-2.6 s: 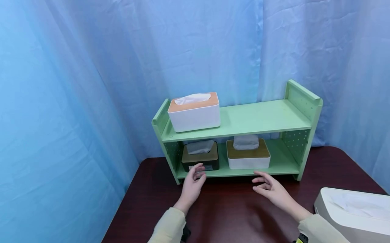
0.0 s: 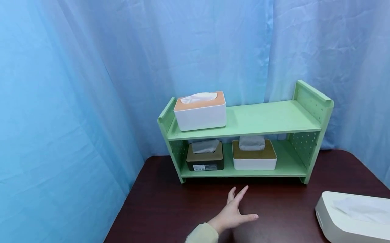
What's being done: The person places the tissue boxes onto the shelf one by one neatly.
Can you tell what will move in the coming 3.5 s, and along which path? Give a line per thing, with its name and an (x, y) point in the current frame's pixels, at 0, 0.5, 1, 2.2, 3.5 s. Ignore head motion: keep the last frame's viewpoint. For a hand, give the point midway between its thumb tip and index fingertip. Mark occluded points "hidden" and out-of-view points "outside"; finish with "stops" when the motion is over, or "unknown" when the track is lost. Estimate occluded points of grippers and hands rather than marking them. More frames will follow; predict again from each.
large cream tissue box: (360, 217) (336, 215) (322, 213) (271, 206) (262, 198)
left hand: (255, 198) (254, 198) (259, 202) (252, 205) (242, 199)

